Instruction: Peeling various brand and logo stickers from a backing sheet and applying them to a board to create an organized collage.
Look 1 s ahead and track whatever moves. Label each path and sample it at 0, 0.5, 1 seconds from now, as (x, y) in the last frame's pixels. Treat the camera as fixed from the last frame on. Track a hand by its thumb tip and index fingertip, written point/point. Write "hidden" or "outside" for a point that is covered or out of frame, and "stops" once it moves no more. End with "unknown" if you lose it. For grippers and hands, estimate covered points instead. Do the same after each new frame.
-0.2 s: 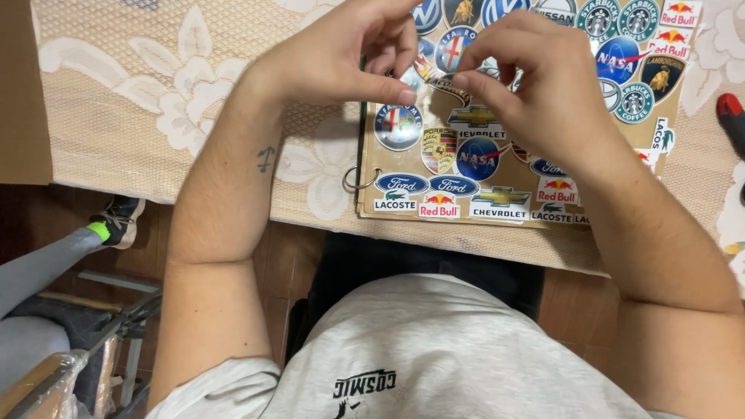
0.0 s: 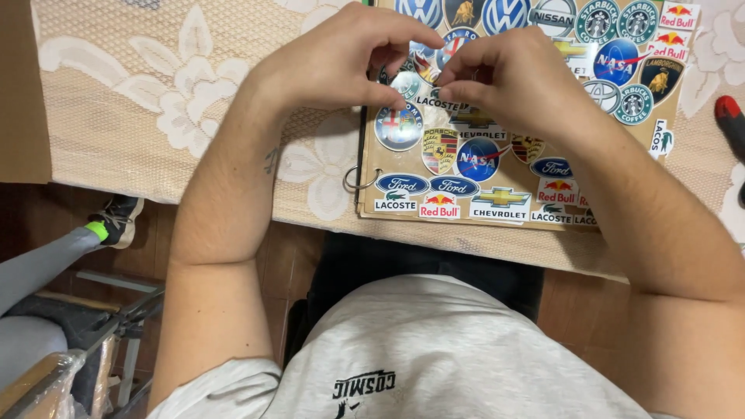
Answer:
Lacoste logo sticker: (438, 100) (435, 101) (503, 97)
left hand: (403, 108)/(442, 45) (399, 96)/(435, 55) (430, 50)/(416, 48)
right hand: (439, 91)/(443, 88) (433, 91)/(437, 87) (510, 90)/(529, 74)

